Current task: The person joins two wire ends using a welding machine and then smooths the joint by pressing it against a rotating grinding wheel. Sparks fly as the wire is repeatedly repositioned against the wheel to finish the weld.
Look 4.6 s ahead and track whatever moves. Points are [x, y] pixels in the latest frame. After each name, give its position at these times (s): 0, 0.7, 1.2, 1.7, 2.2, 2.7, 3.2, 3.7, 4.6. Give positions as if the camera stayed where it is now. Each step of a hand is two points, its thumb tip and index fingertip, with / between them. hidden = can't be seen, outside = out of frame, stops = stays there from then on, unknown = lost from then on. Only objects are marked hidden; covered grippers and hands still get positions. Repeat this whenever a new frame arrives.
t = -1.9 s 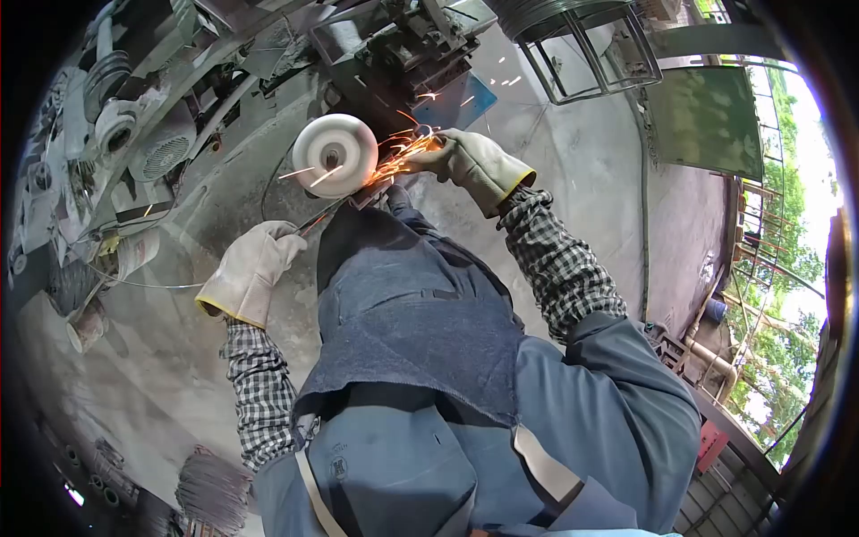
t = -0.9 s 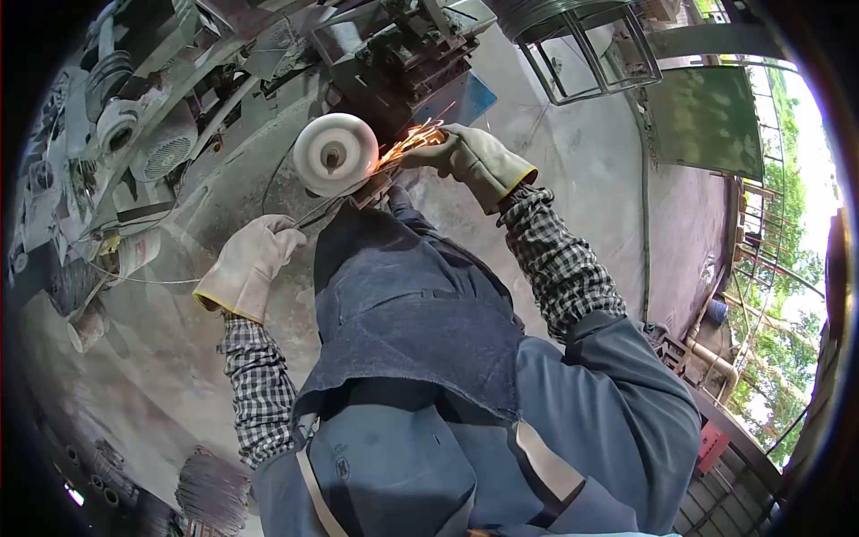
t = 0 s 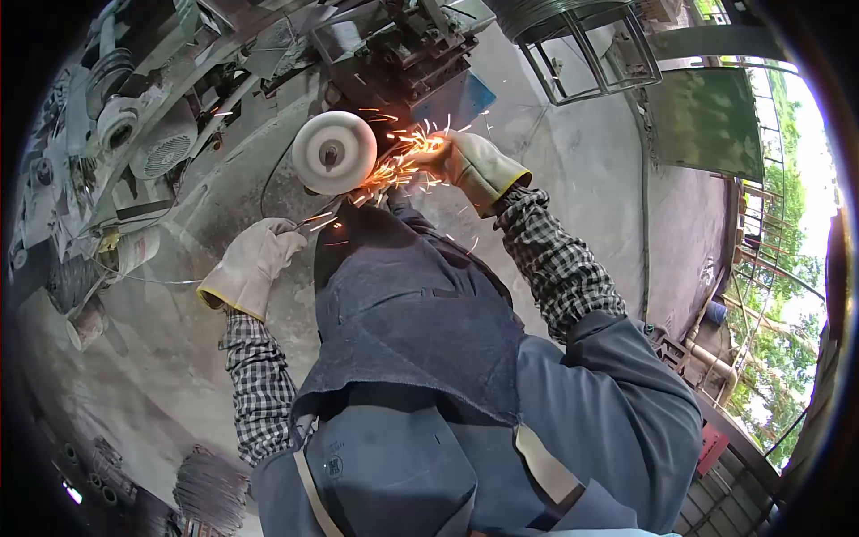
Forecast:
thin metal wire: [349, 193] [347, 191] [350, 193] [351, 192] [335, 180] [335, 137] [332, 114] [337, 115] [342, 116]
left hand: [302, 242]/[296, 236] [297, 235]/[291, 229] [299, 243]/[292, 235] [297, 239]/[294, 231] [280, 233]/[288, 228] [227, 152]/[235, 136] [231, 117]/[245, 109] [235, 105]/[251, 99] [239, 116]/[257, 117]
right hand: [413, 154]/[416, 154] [407, 161]/[433, 158] [429, 157]/[427, 150] [419, 160]/[432, 158] [405, 136]/[435, 145] [428, 138]/[407, 129] [398, 114]/[412, 128] [396, 127]/[416, 141] [410, 124]/[416, 135]

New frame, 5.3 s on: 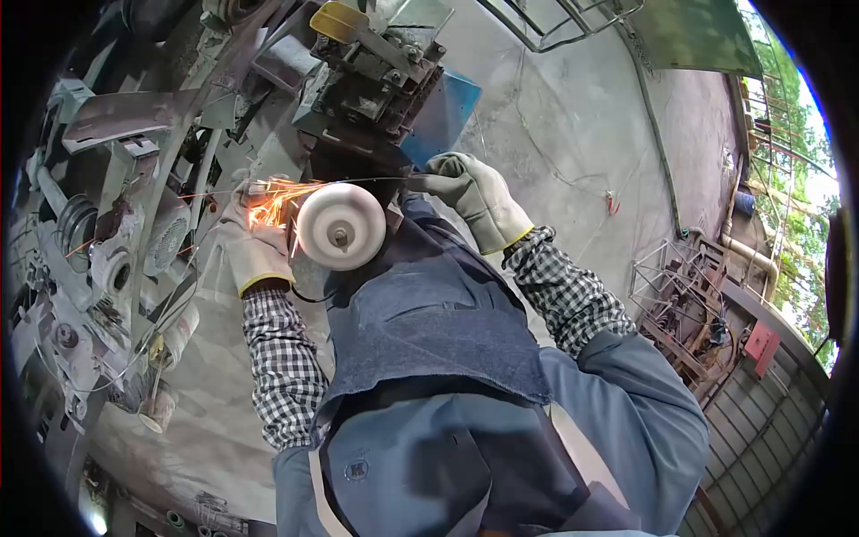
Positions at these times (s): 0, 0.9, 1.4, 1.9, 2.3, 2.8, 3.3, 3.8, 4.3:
thin metal wire: [342, 180] [342, 179] [340, 180] [343, 213] [359, 250] [403, 251] [378, 256] [369, 249] [373, 247]
left hand: [233, 196]/[249, 186] [225, 201]/[245, 183] [228, 203]/[246, 186] [237, 241]/[252, 227] [260, 275]/[269, 263] [381, 266]/[375, 254] [351, 310]/[340, 294] [335, 296]/[327, 284] [337, 284]/[336, 283]
right hand: [420, 182]/[431, 172] [417, 180]/[428, 171] [418, 183]/[432, 177] [417, 202]/[436, 183] [421, 225]/[441, 206] [471, 235]/[461, 214] [426, 225]/[451, 203] [418, 209]/[436, 196] [429, 203]/[449, 194]

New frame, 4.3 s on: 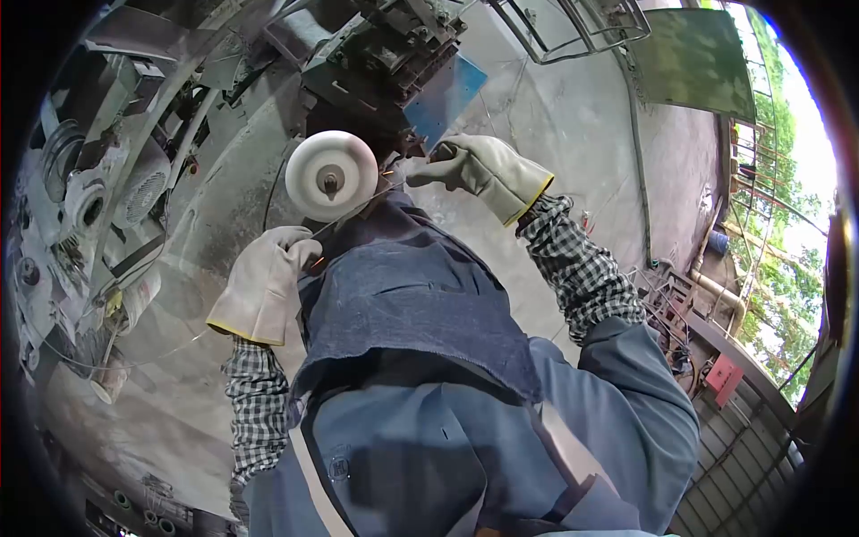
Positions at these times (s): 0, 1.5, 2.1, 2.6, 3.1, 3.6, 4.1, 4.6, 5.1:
thin metal wire: [357, 211] [350, 141] [346, 140] [346, 157] [365, 208] [371, 148] [367, 143] [364, 151] [364, 154]
left hand: [313, 243]/[311, 245] [278, 178]/[271, 170] [278, 184]/[277, 184] [277, 200]/[275, 197] [304, 247]/[304, 240] [294, 151]/[289, 142] [308, 110]/[290, 123] [286, 116]/[270, 120] [291, 115]/[279, 119]
right hand: [421, 175]/[440, 171] [409, 132]/[442, 142] [422, 133]/[432, 148] [414, 141]/[436, 154] [430, 185]/[440, 186] [464, 202]/[457, 195] [443, 192]/[439, 188] [440, 198]/[437, 194] [434, 202]/[435, 198]

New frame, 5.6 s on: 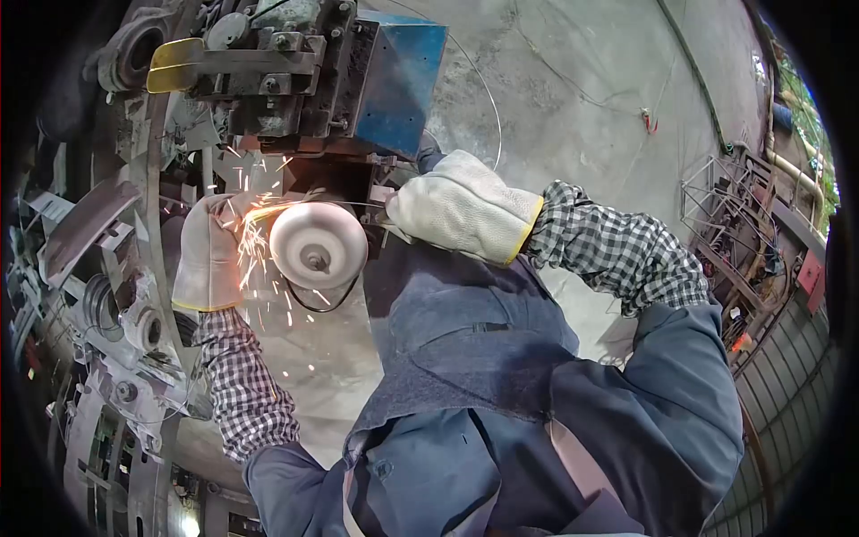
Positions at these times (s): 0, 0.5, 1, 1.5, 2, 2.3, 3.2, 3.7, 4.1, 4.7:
thin metal wire: [326, 201] [384, 243] [361, 281] [361, 256] [359, 264] [392, 282] [361, 248] [359, 237] stops
left hand: [238, 201]/[239, 201] [340, 260]/[344, 255] [333, 303]/[338, 295] [363, 313]/[367, 311] [360, 323]/[367, 319] [365, 314]/[370, 313] [356, 300]/[369, 293] [366, 280]/[373, 285] stops
right hand: [420, 224]/[417, 217] [433, 260]/[459, 232] [408, 291]/[420, 252] [361, 182]/[408, 144] [366, 193]/[396, 158] [436, 268]/[438, 239] [362, 217]/[397, 173] [356, 209]/[394, 174] [356, 197]/[396, 165] [356, 192]/[397, 160]

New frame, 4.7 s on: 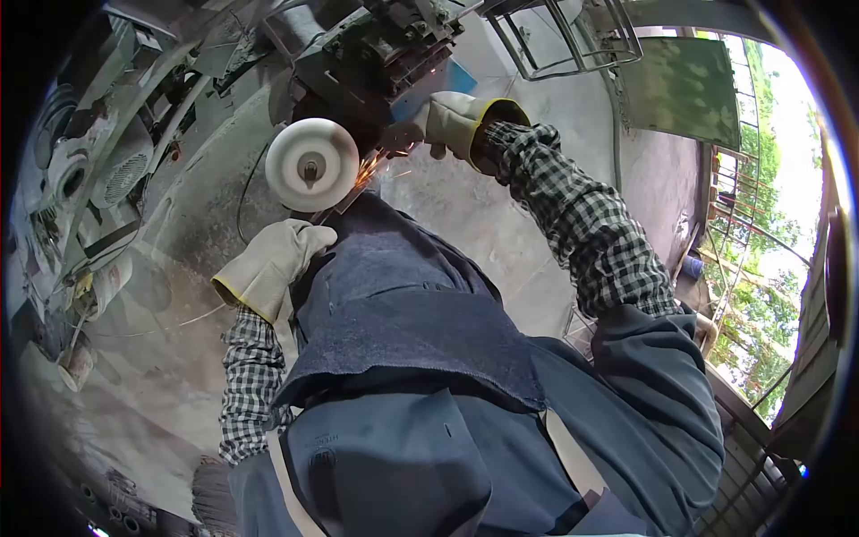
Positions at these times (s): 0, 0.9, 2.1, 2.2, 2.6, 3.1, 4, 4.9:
thin metal wire: [350, 188] [379, 192] [328, 144] [328, 147] [331, 146] [360, 81] [334, 148] [350, 98]
left hand: [329, 234]/[319, 250] [311, 226]/[309, 245] [248, 103]/[247, 101] [242, 103]/[247, 99] [244, 97]/[248, 95] [248, 98]/[243, 87] [252, 212]/[256, 189] [276, 157]/[280, 156]
right hand: [388, 138]/[415, 142] [464, 194]/[444, 168] [412, 199]/[407, 195] [413, 200]/[407, 195] [410, 204]/[410, 197] [454, 131]/[470, 123] [439, 124]/[444, 115] [462, 76]/[466, 46]

